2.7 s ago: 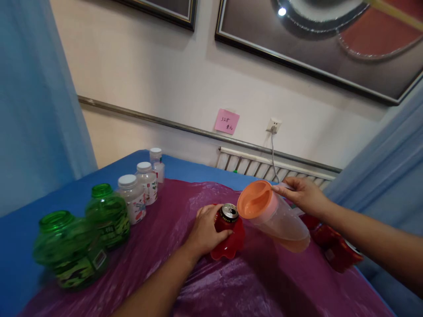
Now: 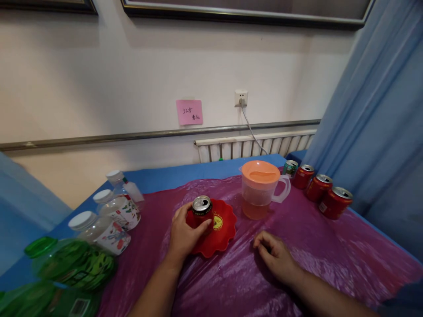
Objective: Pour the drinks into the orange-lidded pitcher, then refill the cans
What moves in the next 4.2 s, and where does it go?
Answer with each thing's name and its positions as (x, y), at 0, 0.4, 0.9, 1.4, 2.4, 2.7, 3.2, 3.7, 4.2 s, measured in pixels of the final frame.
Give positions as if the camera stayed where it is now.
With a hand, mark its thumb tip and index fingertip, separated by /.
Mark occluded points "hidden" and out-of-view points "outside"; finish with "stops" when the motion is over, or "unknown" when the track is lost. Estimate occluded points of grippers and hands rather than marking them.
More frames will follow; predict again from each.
red can with black top band: (202, 215) (200, 213) (215, 221) (238, 228) (359, 219) (359, 224) (356, 240) stops
left hand: (207, 218)/(196, 204) (205, 217)/(192, 202) (215, 225)/(201, 200) (225, 239)/(214, 205) (211, 217)/(204, 201) (208, 219)/(207, 211) (205, 223)/(209, 235) (187, 212)/(190, 225) (178, 203)/(179, 217)
right hand: (258, 246)/(257, 251) (260, 250)/(258, 254) (215, 234)/(223, 199) (231, 235)/(237, 211) (352, 210)/(370, 209) (357, 225)/(375, 216) (220, 316)/(207, 303) outside outside

